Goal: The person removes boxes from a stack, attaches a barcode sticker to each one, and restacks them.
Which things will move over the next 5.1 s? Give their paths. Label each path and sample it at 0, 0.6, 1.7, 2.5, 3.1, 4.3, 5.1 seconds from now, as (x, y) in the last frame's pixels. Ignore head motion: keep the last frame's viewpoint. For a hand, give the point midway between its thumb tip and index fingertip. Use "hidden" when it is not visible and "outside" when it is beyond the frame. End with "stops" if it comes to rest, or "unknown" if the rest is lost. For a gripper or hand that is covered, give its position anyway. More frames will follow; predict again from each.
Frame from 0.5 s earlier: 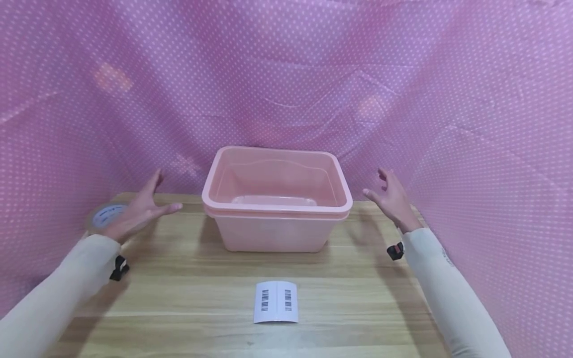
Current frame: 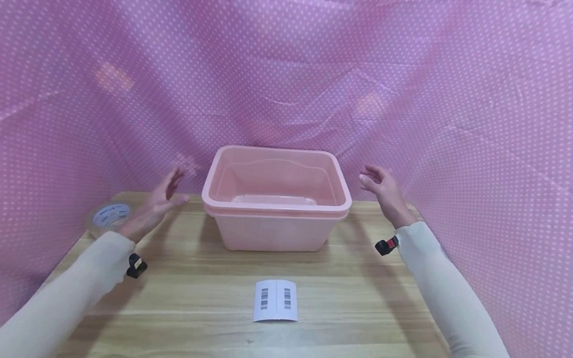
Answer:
left hand: (181, 180) (198, 192) (213, 195) (213, 198) stops
right hand: (358, 171) (342, 174) (332, 172) (330, 176) (330, 171) (328, 166) (328, 165)

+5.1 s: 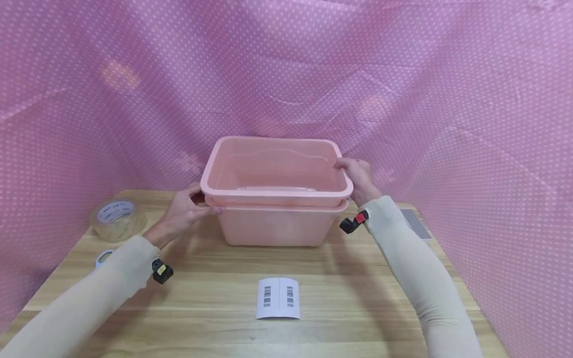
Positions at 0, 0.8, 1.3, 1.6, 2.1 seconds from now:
pink plastic bin: (277, 176) (275, 173) (278, 167) (281, 161) (292, 143)
right hand: (331, 165) (331, 160) (338, 154) (342, 147) (358, 131)

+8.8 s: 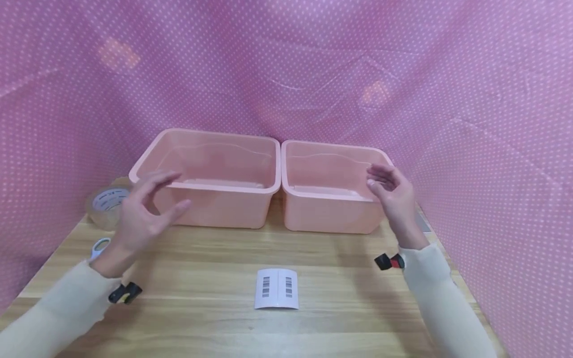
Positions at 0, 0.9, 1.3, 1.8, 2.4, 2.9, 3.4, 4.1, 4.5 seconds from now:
white sticker backing sheet: (277, 288) (277, 288) (277, 288) (276, 290) (277, 290) (281, 287) (286, 272) (284, 261) (282, 261)
white barcode sticker: (288, 287) (288, 287) (288, 287) (288, 290) (289, 291) (293, 285) (297, 265) (294, 254) (291, 255)
left hand: (180, 191) (269, 252) (271, 265) (273, 270) (272, 272) (271, 271) (275, 257) (275, 246) (276, 243)
right hand: (364, 174) (288, 244) (281, 267) (280, 273) (282, 275) (281, 269) (281, 251) (283, 235) (280, 240)

